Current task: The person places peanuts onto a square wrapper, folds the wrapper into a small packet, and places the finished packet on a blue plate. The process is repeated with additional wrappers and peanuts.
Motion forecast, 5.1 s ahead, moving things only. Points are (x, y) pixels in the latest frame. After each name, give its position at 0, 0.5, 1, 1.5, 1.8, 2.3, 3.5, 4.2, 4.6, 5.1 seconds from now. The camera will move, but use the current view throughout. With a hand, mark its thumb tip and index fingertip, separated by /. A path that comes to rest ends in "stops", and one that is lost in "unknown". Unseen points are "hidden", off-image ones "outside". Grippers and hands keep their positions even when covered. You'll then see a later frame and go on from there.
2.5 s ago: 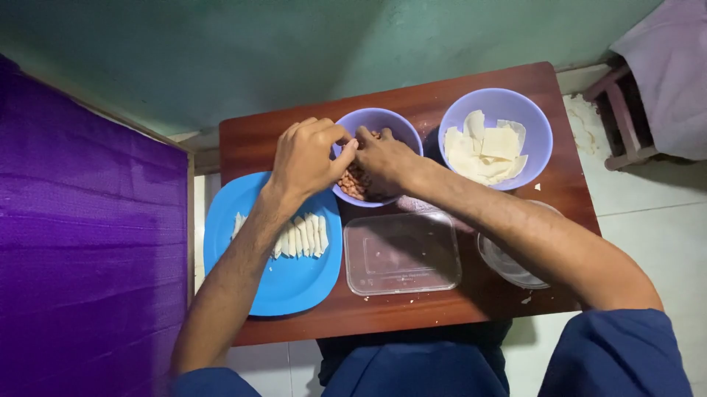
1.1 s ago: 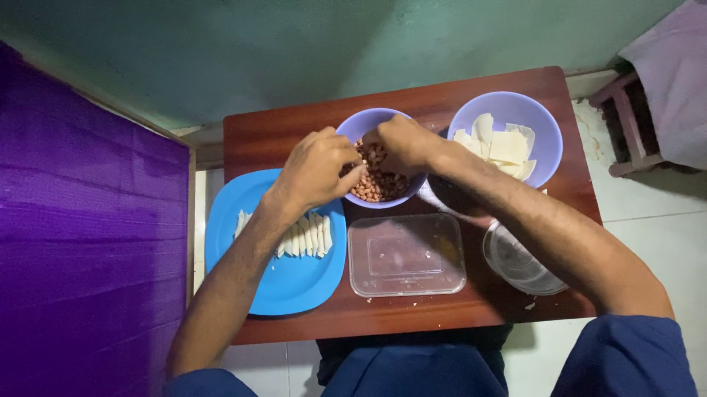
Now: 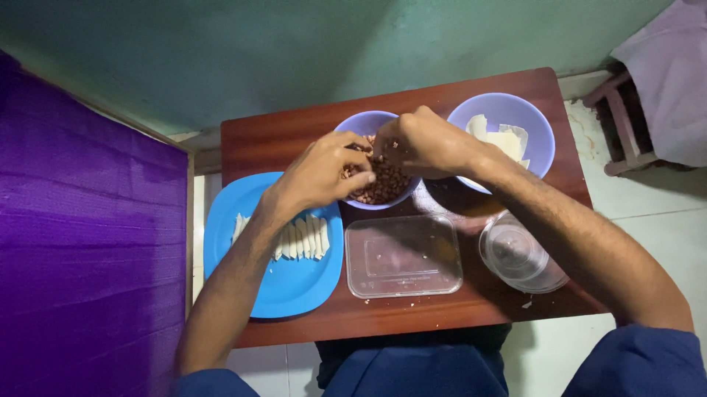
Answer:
left hand: (371, 177)/(368, 172) (378, 167)/(370, 162) (385, 195)/(387, 142) (375, 177)/(378, 158) (372, 168)/(374, 149) (377, 159)/(367, 157) (426, 162)/(422, 155) (476, 148)/(477, 135) (453, 164)/(463, 140) (452, 166)/(462, 141)
right hand: (388, 154)/(378, 149) (384, 162)/(384, 168) (405, 149)/(406, 142) (412, 146)/(409, 143) (402, 150)/(397, 147) (399, 138)/(404, 128) (508, 138)/(497, 118) (507, 148)/(498, 120) (483, 162)/(474, 145) (468, 183)/(462, 164)

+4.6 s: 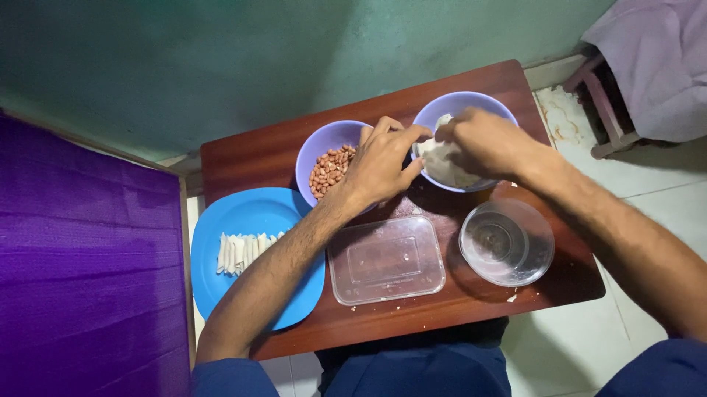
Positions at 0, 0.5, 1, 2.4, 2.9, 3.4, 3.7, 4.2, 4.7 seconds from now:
left hand: (421, 163)/(428, 139) (420, 165)/(427, 140) (419, 186)/(416, 172) (431, 164)/(429, 138) (428, 147)/(424, 148) (423, 146)/(417, 147) (419, 149)/(415, 146) (437, 153)/(435, 143) (422, 152)/(430, 137)
right hand: (453, 158)/(443, 142) (441, 180)/(435, 161) (446, 184)/(432, 162) (449, 136)/(439, 125) (451, 139)/(450, 132) (459, 175)/(459, 155) (461, 167)/(465, 153) (457, 142)/(453, 136) (465, 162)/(460, 144)

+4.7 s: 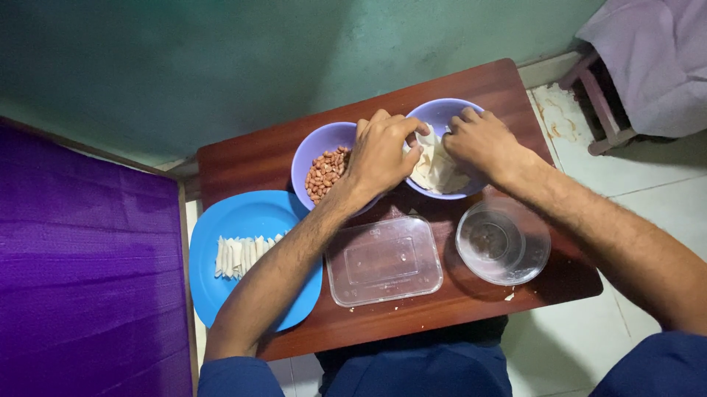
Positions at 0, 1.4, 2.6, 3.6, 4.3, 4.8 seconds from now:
square pastry wrapper: (428, 143) (443, 143) (416, 151) (381, 259) (379, 250) (378, 252)
left hand: (417, 151)/(425, 137) (431, 143)/(436, 99) (400, 159)/(400, 116) (379, 272)/(381, 269) (385, 268)/(381, 266) (380, 269)/(376, 266)
right hand: (462, 161)/(456, 143) (458, 147)/(458, 144) (428, 152)/(426, 146) (403, 265)/(387, 238) (397, 272)/(386, 262) (397, 269)/(386, 262)

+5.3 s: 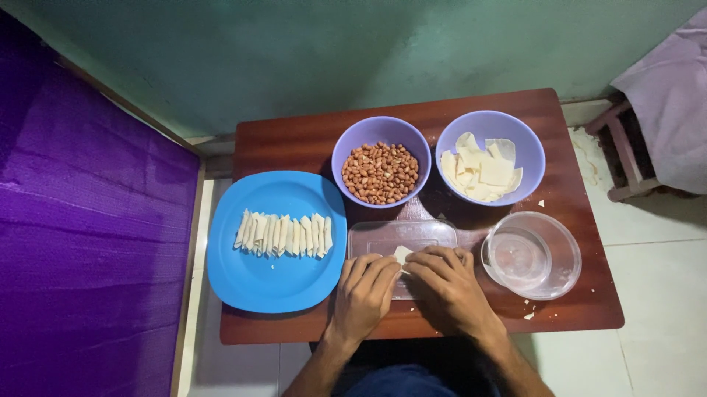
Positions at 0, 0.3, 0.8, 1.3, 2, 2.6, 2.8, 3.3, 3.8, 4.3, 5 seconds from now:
square pastry wrapper: (402, 258) (404, 258) (410, 259) (411, 266) (403, 272) (404, 269) (405, 268) (410, 273) (410, 279) (411, 281) (404, 275)
left hand: (397, 270)/(399, 265) (395, 268)/(399, 263) (397, 272)/(405, 262) (404, 275)/(402, 275) (412, 283)/(404, 272) (404, 277)/(402, 274) (408, 278)/(406, 278) (412, 284)/(405, 285) (410, 281)/(405, 282) (410, 283)/(416, 281) (411, 279)/(408, 280)
right hand: (412, 285)/(406, 266) (414, 285)/(409, 266) (418, 286)/(410, 267) (412, 282)/(419, 280) (410, 307)/(406, 274) (414, 303)/(411, 269) (416, 301)/(413, 268) (417, 284)/(420, 268) (418, 287)/(414, 275) (427, 281)/(423, 271) (417, 282)/(411, 265)

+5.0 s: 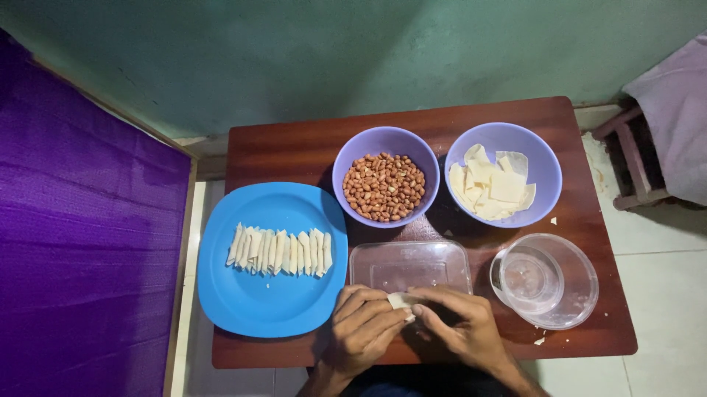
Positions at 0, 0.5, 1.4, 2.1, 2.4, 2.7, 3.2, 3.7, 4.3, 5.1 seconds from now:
square pastry wrapper: (403, 304) (408, 305) (408, 273) (424, 277) (425, 272) (425, 276) (418, 272) (418, 285) (411, 300) (409, 306)
left hand: (411, 310)/(408, 313) (419, 318)/(410, 313) (402, 284)/(409, 286) (422, 305)/(407, 294) (408, 282)/(380, 261) (397, 280)/(395, 281) (410, 299)/(414, 300) (426, 336)/(404, 292) (403, 292)/(401, 283) (407, 296)/(407, 289)
right hand: (416, 311)/(411, 292) (423, 303)/(419, 295) (423, 279)/(426, 252) (440, 268)/(436, 261) (436, 269)/(429, 261) (437, 271)/(429, 263) (428, 268)/(434, 236) (434, 279)/(433, 257) (424, 297)/(416, 286) (417, 298)/(410, 285)

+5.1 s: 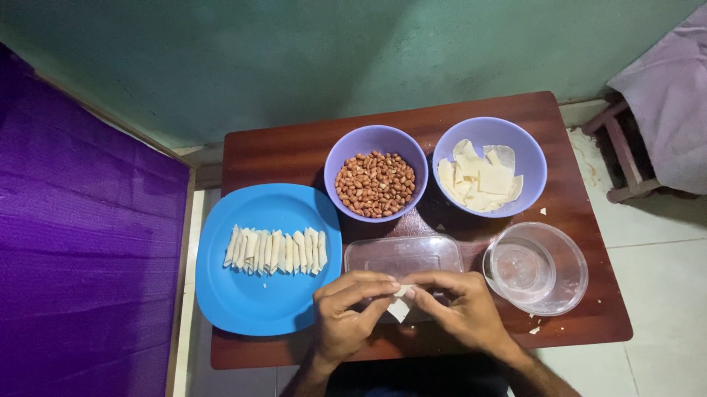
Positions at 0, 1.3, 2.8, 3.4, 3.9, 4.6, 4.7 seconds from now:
square pastry wrapper: (400, 303) (405, 286) (400, 274) (398, 273) stops
left hand: (398, 293)/(397, 286) (416, 312)/(405, 289) (394, 287)/(395, 282) (398, 288)/(397, 282) (400, 291)/(398, 282) (403, 298)/(397, 281) (403, 297)/(396, 281)
right hand: (408, 295)/(402, 283) (419, 280)/(418, 274) (410, 294)/(405, 273) (419, 297)/(408, 277) (437, 294)/(415, 273) (396, 165)/(401, 162) (394, 169)/(401, 166)

